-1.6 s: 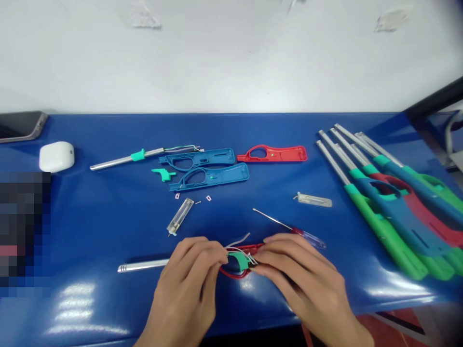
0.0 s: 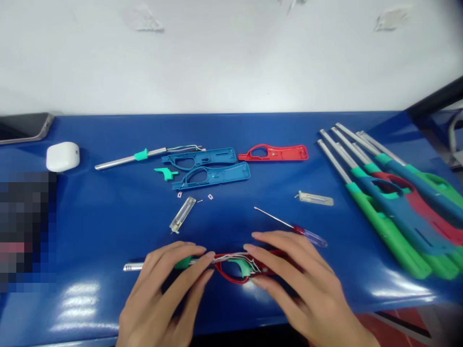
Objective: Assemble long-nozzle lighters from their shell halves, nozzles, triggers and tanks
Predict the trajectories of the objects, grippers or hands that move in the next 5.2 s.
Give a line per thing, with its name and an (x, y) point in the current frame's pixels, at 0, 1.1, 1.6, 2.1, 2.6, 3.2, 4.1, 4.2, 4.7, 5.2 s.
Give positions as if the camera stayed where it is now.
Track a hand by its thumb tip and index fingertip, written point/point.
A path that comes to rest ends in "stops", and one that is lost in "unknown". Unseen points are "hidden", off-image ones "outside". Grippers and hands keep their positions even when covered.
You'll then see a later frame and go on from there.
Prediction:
clear fuel tank: (316, 200) (316, 200) (316, 200) (316, 200) (325, 201) (323, 206) (263, 196) (262, 197) (253, 204) (247, 207)
small white valve lever: (211, 197) (211, 197) (211, 197) (211, 197) (211, 197) (217, 195) (232, 191) (234, 191) (235, 201) (232, 206)
left hand: (198, 268)/(214, 257) (207, 263)/(230, 261) (210, 264)/(229, 262) (208, 263)/(227, 254) (184, 226)/(195, 217) (217, 202)/(215, 196) (230, 190)/(233, 196) (231, 191)/(236, 196) (233, 198)/(236, 201) (233, 202)/(223, 208)
right hand: (259, 273)/(248, 251) (255, 266)/(242, 261) (256, 264)/(245, 261) (314, 206)/(310, 188) (327, 206)/(317, 195) (325, 212)/(315, 198) (252, 201)/(243, 195) (252, 202)/(242, 196) (247, 207)/(237, 203) (244, 209)/(236, 207)

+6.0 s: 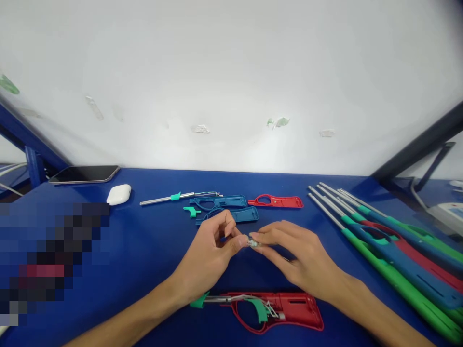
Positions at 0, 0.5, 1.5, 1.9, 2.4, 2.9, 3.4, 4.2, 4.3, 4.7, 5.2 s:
red lighter shell with metal nozzle and green trigger: (252, 308) (252, 308) (258, 311) (255, 308) (248, 308) (247, 303) (246, 289) (251, 283) stops
clear fuel tank: (256, 242) (252, 246) (286, 276) (286, 275) (286, 277) (286, 278) (278, 269) (271, 249) (273, 250) (272, 255) (271, 259)
small white valve lever: (250, 242) (248, 246) (282, 278) (281, 276) (281, 279) (283, 278) (274, 270) (258, 250) (260, 252) (261, 257) (260, 260)
left hand: (255, 237)/(225, 238) (252, 242)/(221, 245) (251, 299)/(247, 304) (243, 294)/(241, 300) (228, 287)/(233, 297) (228, 281)/(229, 291) (230, 278)/(228, 284) (251, 259)/(250, 271) (251, 259)/(249, 274) (251, 261)/(248, 278) (250, 262)/(246, 280)
right hand: (260, 245)/(254, 243) (257, 251)/(249, 251) (274, 295)/(275, 299) (274, 302)/(275, 299) (273, 302)/(276, 301) (272, 299)/(277, 300) (270, 275)/(273, 283) (268, 255)/(256, 243) (268, 256)/(259, 251) (271, 260)/(256, 257) (269, 267)/(255, 260)

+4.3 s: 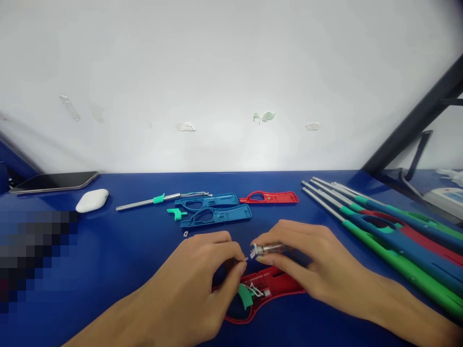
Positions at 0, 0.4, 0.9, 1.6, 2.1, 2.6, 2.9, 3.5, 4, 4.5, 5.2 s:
red lighter shell with metal nozzle and green trigger: (245, 294) (245, 293) (245, 295) (247, 301) (247, 299) (249, 289) (249, 289) stops
clear fuel tank: (268, 249) (267, 255) (266, 260) (262, 269) (264, 262) (271, 260) (272, 262) (273, 256) (274, 262) (274, 257) (278, 257)
small white valve lever: (254, 253) (255, 258) (253, 263) (253, 270) (254, 263) (254, 261) (255, 263) (255, 258) (256, 263) (256, 259) (261, 259)
left hand: (242, 263)/(242, 283) (243, 266)/(242, 289) (243, 267)/(239, 292) (240, 275)/(238, 301) (240, 267)/(242, 285) (240, 261)/(251, 271) (241, 263)/(253, 271) (240, 258)/(247, 272) (241, 264)/(243, 282) (240, 256)/(251, 263) (232, 264)/(248, 265)
right hand: (263, 257)/(253, 253) (267, 262)/(249, 260) (264, 270)/(248, 263) (265, 276)/(251, 274) (266, 266)/(249, 261) (267, 267)/(257, 260) (267, 269)/(259, 266) (266, 262)/(258, 258) (267, 268)/(257, 265) (267, 264)/(258, 257) (270, 268)/(257, 257)

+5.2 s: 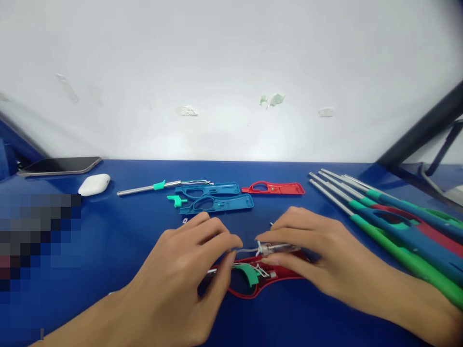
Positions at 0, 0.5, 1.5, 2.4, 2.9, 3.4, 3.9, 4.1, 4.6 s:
red lighter shell with metal nozzle and green trigger: (246, 276) (249, 277) (252, 277) (251, 275) (250, 277) (250, 276) (252, 275) (254, 281) (244, 286)
clear fuel tank: (277, 248) (282, 259) (280, 268) (280, 269) (279, 273) (281, 274) (288, 269) (292, 281) (292, 281)
small white valve lever: (259, 249) (266, 262) (267, 267) (267, 268) (268, 270) (269, 271) (269, 270) (270, 277) (270, 277)
left hand: (228, 252)/(245, 254) (235, 266)/(245, 270) (255, 280)/(249, 275) (249, 278)/(253, 284) (244, 278)/(258, 283) (240, 278)/(263, 281) (246, 281)/(263, 282) (241, 269)/(255, 273) (219, 236)/(220, 249)
right hand: (268, 258)/(255, 246) (276, 271)/(266, 270) (288, 267)/(269, 278) (294, 269)/(277, 283) (312, 274)/(270, 280) (298, 282)/(278, 286) (293, 267)/(270, 262) (292, 245)/(275, 246) (299, 235)/(280, 241)

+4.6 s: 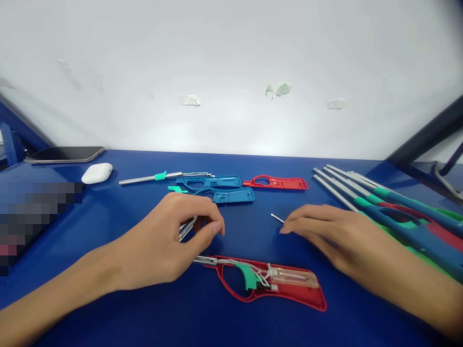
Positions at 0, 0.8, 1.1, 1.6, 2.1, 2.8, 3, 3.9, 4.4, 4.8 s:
red lighter shell with metal nozzle and green trigger: (243, 277) (243, 277) (243, 277) (243, 277) (243, 277) (241, 278) (241, 278) (240, 277) (242, 267) (251, 262)
red shell half cover: (276, 183) (276, 182) (298, 166) (283, 219) (274, 254) (269, 278) (268, 277) (265, 278) (266, 267) (273, 260)
left hand: (218, 226)/(219, 239) (207, 194)/(212, 201) (208, 195)/(217, 194) (227, 216)/(235, 215) (224, 250)/(227, 254) (211, 265)/(214, 264) (208, 262)/(212, 264) (203, 261)/(208, 264) (209, 257)/(210, 256) (220, 251)/(219, 254)
right hand: (301, 229)/(280, 234) (283, 186)/(275, 179) (313, 173)/(297, 170) (304, 225)/(273, 214) (290, 262)/(262, 237) (276, 303)/(262, 266) (275, 303)/(260, 266) (270, 299)/(255, 263) (269, 281)/(262, 256) (269, 275)/(269, 266)

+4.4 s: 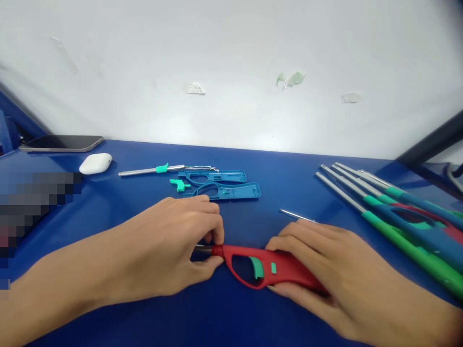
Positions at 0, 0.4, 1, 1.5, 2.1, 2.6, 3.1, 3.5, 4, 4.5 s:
red lighter shell with metal nozzle and green trigger: (247, 267) (257, 262) (269, 215) (265, 229) (264, 254) (260, 261) (245, 220) (247, 241) (242, 251) (235, 257)
red shell half cover: (275, 269) (280, 261) (291, 223) (290, 233) (293, 256) (289, 266) (271, 226) (276, 244) (266, 254) (262, 259)
left hand: (212, 255)/(213, 254) (225, 249)/(224, 252) (206, 187)/(218, 184) (227, 217)/(238, 202) (225, 229)/(248, 226) (221, 234)/(248, 236) unknown
right hand: (277, 282)/(269, 256) (277, 276)/(276, 266) (287, 226)/(292, 241) (284, 240)/(278, 237) (282, 259)/(274, 251) (273, 271)/(271, 273) (283, 237)/(276, 240) (288, 254)/(282, 254) (284, 270)/(262, 249) (295, 216)/(298, 217)

